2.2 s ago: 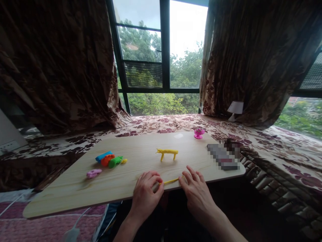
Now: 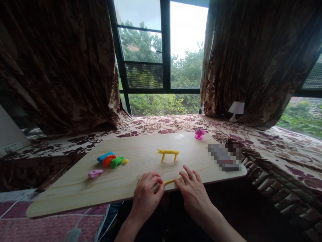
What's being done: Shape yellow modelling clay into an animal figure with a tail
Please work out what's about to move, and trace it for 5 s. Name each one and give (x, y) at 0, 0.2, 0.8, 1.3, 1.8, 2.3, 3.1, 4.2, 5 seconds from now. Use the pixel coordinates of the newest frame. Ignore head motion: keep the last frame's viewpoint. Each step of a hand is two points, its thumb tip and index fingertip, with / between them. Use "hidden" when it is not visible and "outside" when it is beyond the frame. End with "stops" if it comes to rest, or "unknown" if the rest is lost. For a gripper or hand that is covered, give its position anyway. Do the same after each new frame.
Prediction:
right hand: (183, 190)/(175, 181) (183, 190)/(175, 179) (185, 184)/(176, 173) (181, 190)/(173, 180) (179, 192)/(170, 180) (176, 190)/(170, 181) (186, 189)/(176, 177) (189, 188)/(180, 177) (194, 185)/(184, 174)

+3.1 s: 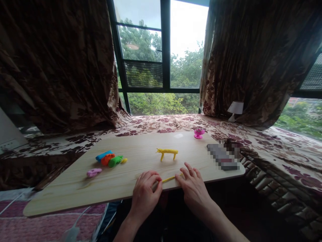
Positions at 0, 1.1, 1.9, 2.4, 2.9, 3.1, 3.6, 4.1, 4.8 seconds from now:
thin yellow clay strip: (171, 178) (172, 179) (173, 177) (173, 178) (173, 177) (172, 177) (173, 178) (170, 169) (189, 155)
yellow clay animal figure: (168, 151) (168, 151) (168, 151) (168, 151) (168, 151) (168, 151) (168, 151) (168, 151) (175, 153)
left hand: (161, 182)/(163, 183) (161, 183)/(163, 183) (161, 182)/(163, 183) (161, 182)/(163, 183) (161, 182)/(163, 183) (160, 182)/(161, 183) (156, 180)/(159, 177) (164, 169)/(165, 167) (177, 145)/(177, 141)
right hand: (186, 188)/(176, 177) (189, 188)/(179, 177) (194, 185)/(183, 174) (191, 184)/(183, 175) (188, 185)/(181, 176) (188, 178)/(181, 170) (191, 184)/(182, 172) (174, 168)/(172, 170) (182, 151)/(181, 149)

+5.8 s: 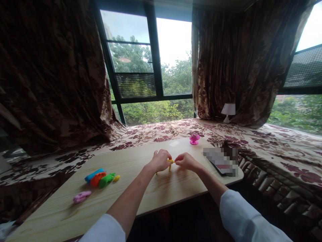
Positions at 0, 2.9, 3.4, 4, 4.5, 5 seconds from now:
thin yellow clay strip: hidden (176, 163) (176, 159) (157, 156) (156, 159) (156, 161)
yellow clay animal figure: hidden hidden (168, 161) (150, 206) (149, 216) (150, 217)

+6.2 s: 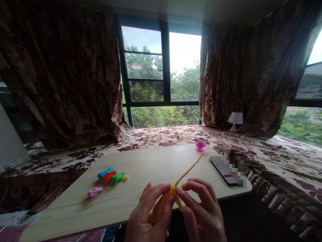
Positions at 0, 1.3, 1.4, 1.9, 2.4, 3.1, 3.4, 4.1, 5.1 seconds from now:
thin yellow clay strip: (190, 169) (202, 186) (203, 187) (181, 167) (182, 168) (180, 171) (179, 166) (181, 159) (182, 159)
yellow clay animal figure: (163, 202) (173, 204) (168, 188) (168, 167) (168, 169) (162, 171) (167, 169) (168, 208) (170, 212)
right hand: (190, 206)/(178, 192) (198, 223)/(188, 192) (196, 203)/(191, 182) (214, 183)/(212, 173) (206, 184)/(203, 176) (194, 172)/(190, 168) (196, 182)/(192, 178) (185, 195)/(183, 182) (185, 198)/(181, 192)

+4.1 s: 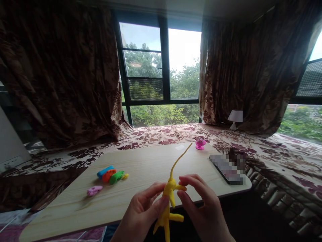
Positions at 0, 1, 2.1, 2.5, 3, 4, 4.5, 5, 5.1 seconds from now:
thin yellow clay strip: (179, 158) (180, 158) (179, 159) (194, 171) (194, 171) (199, 176) (201, 179) (198, 172) (182, 169)
yellow clay animal figure: (166, 207) (168, 211) (163, 199) (167, 197) (167, 197) (167, 207) (167, 209) (170, 206) (156, 200)
left hand: (169, 197)/(171, 182) (171, 199)/(175, 185) (169, 201)/(169, 188) (167, 205)/(169, 189) (166, 206)/(168, 191) (173, 210)/(173, 193) (174, 212)/(175, 195) (172, 209)/(175, 195) (164, 202)/(165, 189)
right hand: (184, 194)/(181, 181) (184, 197)/(179, 191) (185, 202)/(183, 190) (182, 190)/(182, 190) (183, 192)/(181, 192) (183, 196)/(180, 189) (185, 201)/(181, 187) (188, 202)/(183, 189) (203, 191)/(197, 183)

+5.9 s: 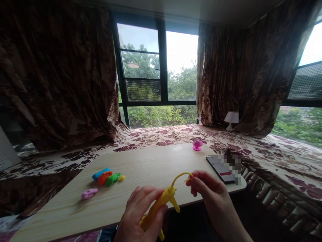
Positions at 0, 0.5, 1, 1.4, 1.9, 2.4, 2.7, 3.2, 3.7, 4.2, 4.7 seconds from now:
thin yellow clay strip: (183, 173) (176, 173) (182, 179) (175, 173) (179, 174) (183, 172) (182, 175) (183, 180) (188, 181) (185, 190) (181, 189)
yellow clay animal figure: (158, 205) (154, 199) (160, 202) (154, 195) (158, 185) (161, 185) (159, 184) (162, 186) (164, 190) (167, 181) (170, 178)
left hand: (163, 209)/(165, 194) (156, 202)/(158, 189) (160, 206)/(164, 193) (153, 199)/(156, 186) (155, 189)/(162, 184) (157, 190)/(165, 182) (153, 190)/(162, 180) (155, 191)/(164, 180) (159, 196)/(168, 181) (160, 183)/(173, 176) (165, 176)/(175, 174)
right hand: (193, 178)/(188, 177) (202, 185)/(199, 174) (190, 181)/(186, 181) (193, 186)/(187, 179) (190, 183)/(187, 172) (189, 180)/(183, 188) (205, 180)/(201, 171) (193, 182)/(188, 182) (183, 196)/(173, 189) (193, 182)/(186, 180) (179, 175)/(176, 174)

